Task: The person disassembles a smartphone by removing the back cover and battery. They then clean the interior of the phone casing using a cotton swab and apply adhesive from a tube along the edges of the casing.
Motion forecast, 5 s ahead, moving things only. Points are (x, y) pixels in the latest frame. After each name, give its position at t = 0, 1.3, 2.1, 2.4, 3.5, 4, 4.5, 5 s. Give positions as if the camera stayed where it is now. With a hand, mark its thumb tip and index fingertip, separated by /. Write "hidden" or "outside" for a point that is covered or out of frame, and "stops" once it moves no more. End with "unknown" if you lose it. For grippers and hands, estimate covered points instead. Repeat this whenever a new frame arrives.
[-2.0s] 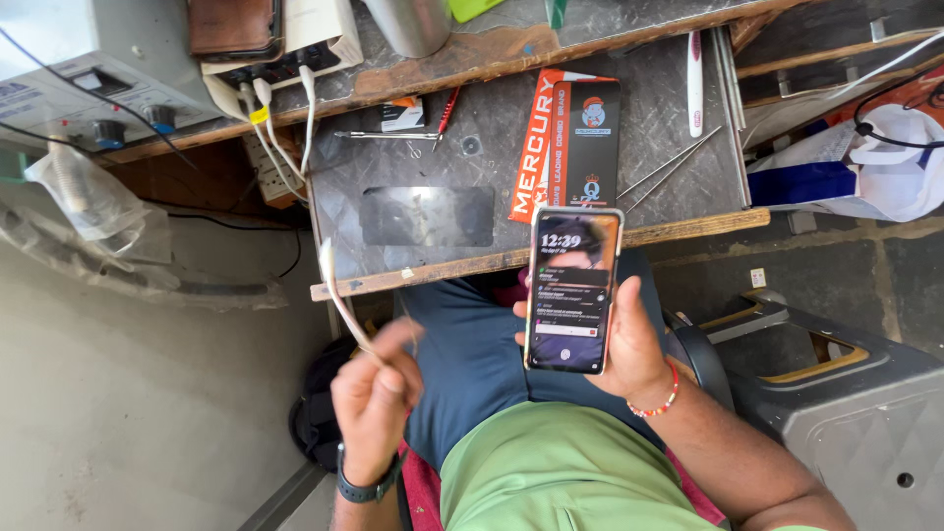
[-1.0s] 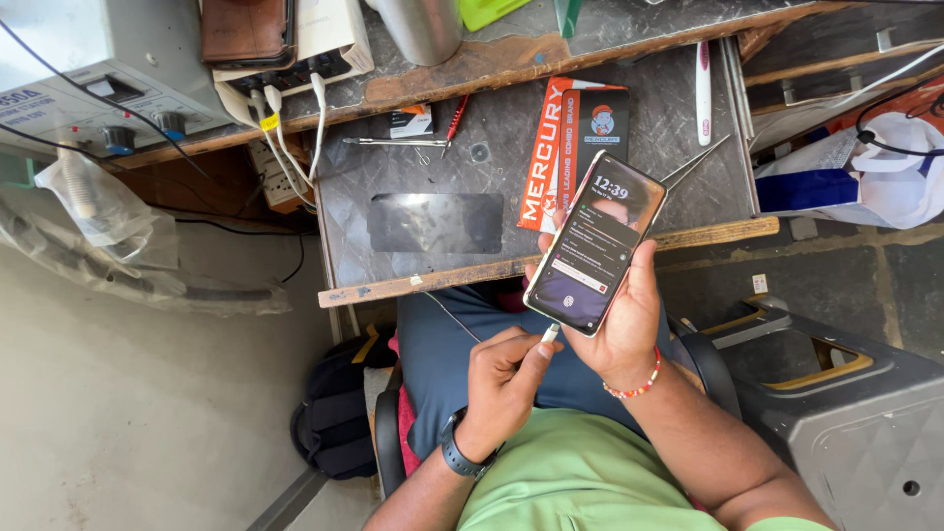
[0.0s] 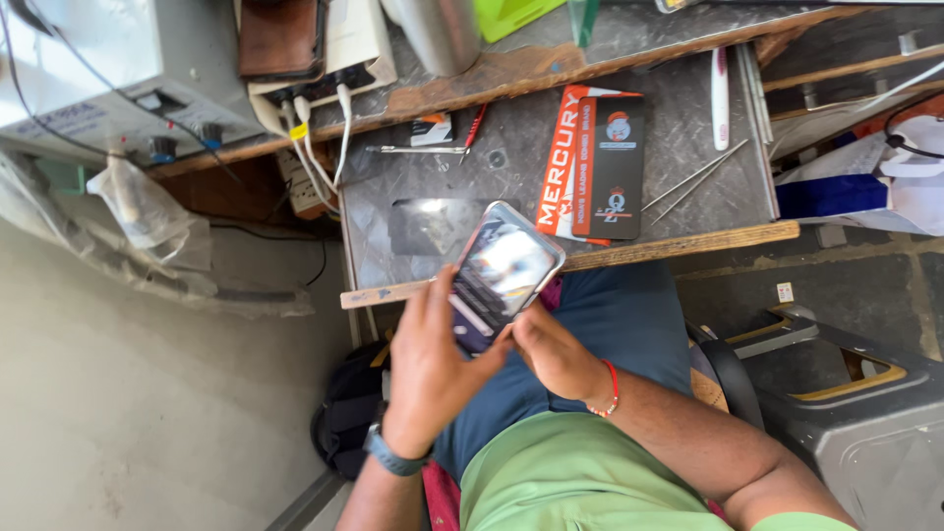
smartphone with lock screen clock: (497, 276) (415, 255) (402, 289) stops
grey pull-out desk tray with wooden edge: (558, 177) (556, 214) (560, 230) stops
phone display panel with printed film and teal back: (608, 167) (608, 167) (636, 256) (632, 252) (589, 237) (520, 214) (541, 190) (525, 181)
phone chassis with exposed circuit board: hidden hidden (619, 265) (620, 263) (577, 246) (518, 228) (526, 223) (520, 209)
left hand: (505, 339)/(447, 261) (481, 302)/(473, 245) (598, 272)/(592, 224) (593, 265)/(589, 222) (560, 212)/(566, 191) (513, 177)/(508, 151) (525, 181)/(515, 156) (509, 176)/(498, 152)
right hand: (514, 311)/(472, 285) (648, 313)/(666, 271) (630, 304)/(669, 229) (630, 289)/(655, 225) (594, 266)/(592, 225) (560, 226)/(540, 210) (562, 228)/(551, 227) (575, 205)/(549, 195)

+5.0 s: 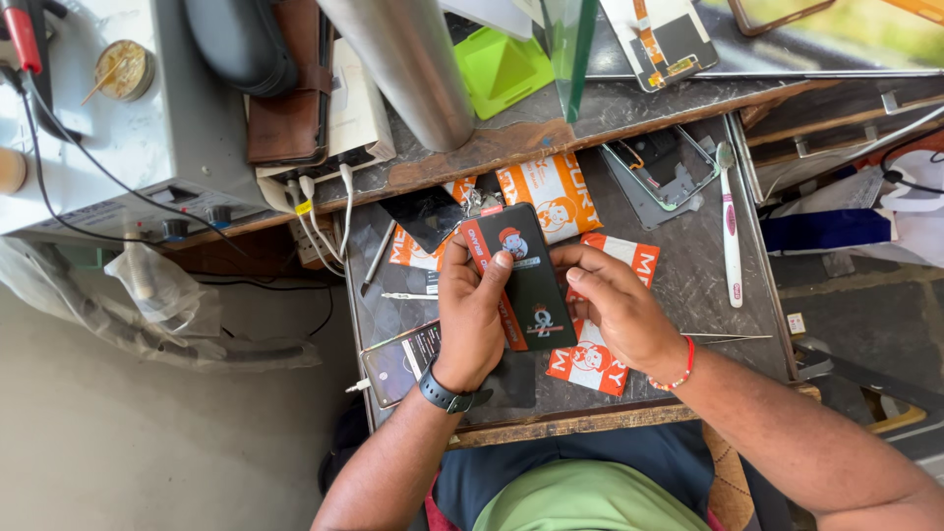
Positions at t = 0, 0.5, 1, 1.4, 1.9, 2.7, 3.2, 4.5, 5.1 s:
phone display panel with printed film and teal back: (519, 280) (526, 275) (520, 287) (513, 288) (517, 295) (518, 298) (515, 284) (526, 271) (546, 265)
phone chassis with exposed circuit board: (519, 283) (527, 278) (520, 290) (513, 291) (516, 298) (518, 301) (515, 287) (526, 274) (546, 268)
left hand: (507, 254)/(495, 230) (516, 266)/(504, 224) (521, 269)/(515, 245) (514, 273)/(510, 256) (519, 282)/(515, 264) (523, 283)/(518, 264) (515, 264)/(510, 246) (511, 279)/(519, 234) (535, 296)/(522, 226)
right hand: (574, 276)/(547, 265) (541, 337)/(520, 274) (551, 323)/(528, 264) (569, 302)/(546, 284) (561, 302)/(551, 300) (561, 301)/(549, 301) (550, 314)/(533, 289) (550, 313)/(539, 263) (551, 307)/(539, 276)

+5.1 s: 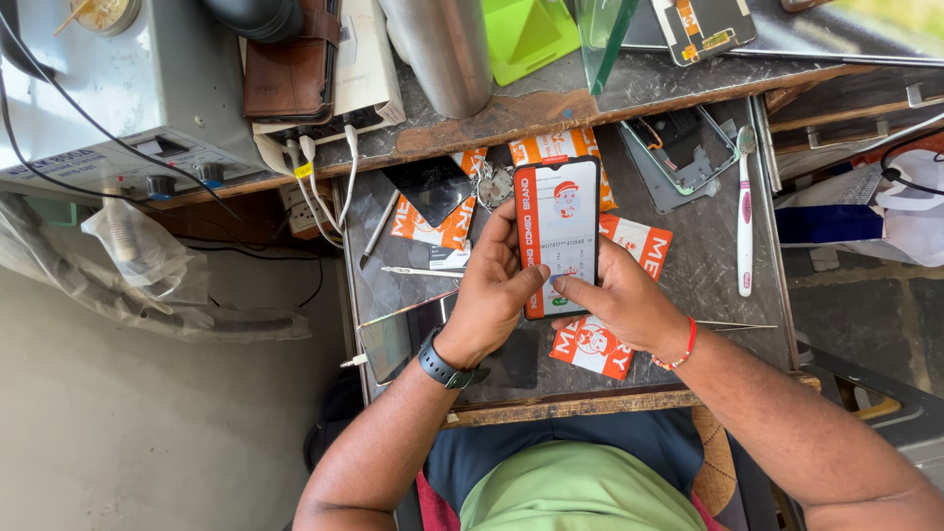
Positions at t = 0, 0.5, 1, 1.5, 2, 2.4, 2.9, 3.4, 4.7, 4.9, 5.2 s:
phone display panel with printed film and teal back: (558, 239) (563, 240) (557, 237) (560, 234) (552, 230) (580, 236) hidden hidden hidden hidden hidden
phone chassis with exposed circuit board: (558, 242) (563, 243) (557, 240) (560, 237) (552, 233) (573, 245) (599, 263) (575, 284) (598, 252) (604, 251) (609, 252)
white phone battery with green pull tab: hidden hidden hidden hidden hidden hidden (607, 286) (583, 303) (592, 264) (596, 263) (599, 268)
left hand: (545, 271)/(536, 196) (548, 276)/(538, 201) (530, 279)/(535, 188) (538, 292)/(521, 176) (529, 287)/(524, 180) (578, 307)/(551, 201) (562, 272)/(553, 258) (558, 271)/(559, 255) (603, 300)/(610, 273) (605, 304)/(601, 276) (598, 301)/(588, 287)
right hand: (559, 283)/(548, 251) (570, 258)/(552, 255) (574, 283)/(544, 252) (558, 300)/(546, 240) (549, 309)/(558, 215) (549, 299)/(589, 193) (660, 283)/(568, 279) (599, 286)/(542, 279) (665, 246)/(566, 233) (673, 254)/(570, 232) (668, 277)/(574, 232)

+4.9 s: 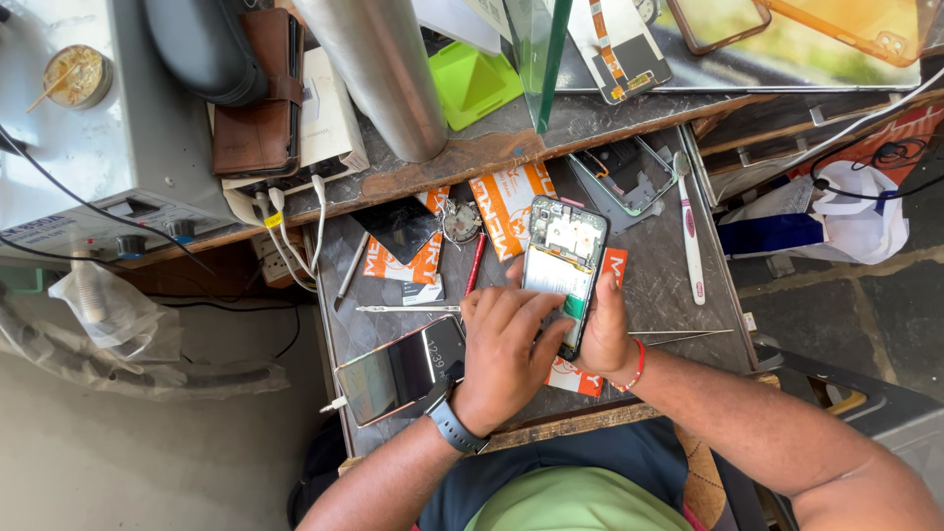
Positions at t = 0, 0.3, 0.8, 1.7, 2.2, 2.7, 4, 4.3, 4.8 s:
phone chassis with exposed circuit board: (561, 274) (566, 275) (568, 277) (547, 271) (564, 268) (544, 285) (543, 284) (573, 259) (614, 232)
white phone battery with green pull tab: (555, 286) (558, 290) (555, 291) (543, 284) (555, 283) (540, 299) (523, 305) (517, 289) (510, 278)
left hand: (567, 324)/(559, 298) (561, 322)/(551, 310) (561, 324)/(554, 310) (573, 337)/(567, 323) (555, 322)/(554, 305) (556, 323)/(544, 317) (542, 319)/(532, 325) (499, 294)/(498, 303) (499, 277)/(479, 236)
right hand: (621, 271)/(529, 259) (618, 293)/(532, 259) (610, 313)/(533, 258) (579, 290)/(519, 257) (598, 281)/(535, 240) (566, 298)/(517, 264) (576, 260)/(507, 270) (620, 233)/(549, 232) (675, 210)/(573, 208)

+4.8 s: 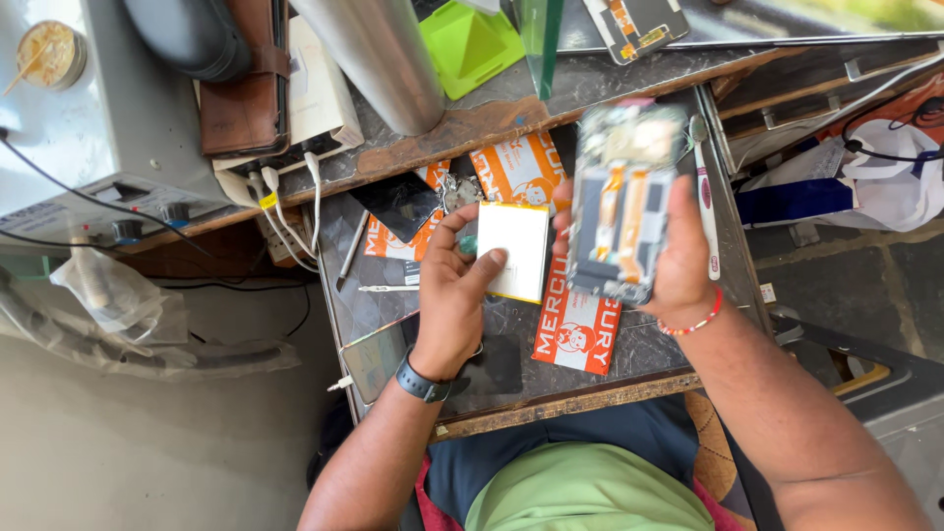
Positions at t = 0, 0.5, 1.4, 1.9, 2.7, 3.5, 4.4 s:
phone display panel with printed film and teal back: hidden hidden hidden hidden hidden (625, 173) (574, 214)
phone chassis with exposed circuit board: (625, 202) (588, 227) (541, 283) (543, 289) (578, 223) (568, 216) (473, 212)
white phone battery with green pull tab: (512, 252) (575, 329) stops
left hand: (503, 251)/(482, 207) (527, 276)/(516, 264) (517, 274)/(519, 257) (514, 276)/(509, 267) (586, 313)/(524, 220) (567, 303)/(513, 237) (515, 315)/(433, 221)
right hand: (693, 177)/(581, 176) (653, 198)/(552, 198) (568, 270)/(523, 275) (567, 269)/(525, 255) (626, 227)/(547, 192) (577, 232)/(559, 211) (554, 240)/(533, 194)

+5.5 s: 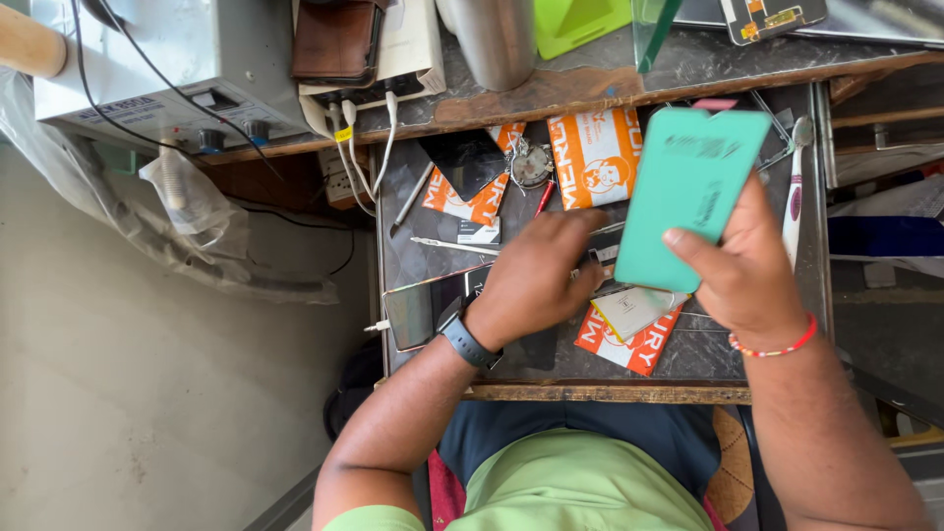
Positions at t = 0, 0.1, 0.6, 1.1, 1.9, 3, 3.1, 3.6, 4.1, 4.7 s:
phone display panel with printed film and teal back: (689, 198) (659, 212) (619, 208) (782, 141) (797, 138) (832, 133) (923, 106) (904, 146) (809, 192) (827, 167)
phone chassis with exposed circuit board: (597, 263) (634, 256) stops
left hand: (595, 274)/(596, 219) (568, 247)/(583, 216) (590, 252)/(589, 233) (469, 190)/(468, 182) (508, 211)/(522, 180) (530, 215)/(510, 163) (531, 213)/(504, 158) (577, 300)/(580, 269) (567, 354)/(575, 338) (566, 373)/(558, 372)
right hand: (663, 231)/(693, 133) (642, 244)/(667, 150) (616, 268)/(624, 218) (684, 239)/(718, 184) (683, 244)/(729, 175) (708, 232)/(763, 161) (767, 211)/(851, 141) (853, 173)/outside (761, 228)/(820, 166) (699, 242)/(762, 169)

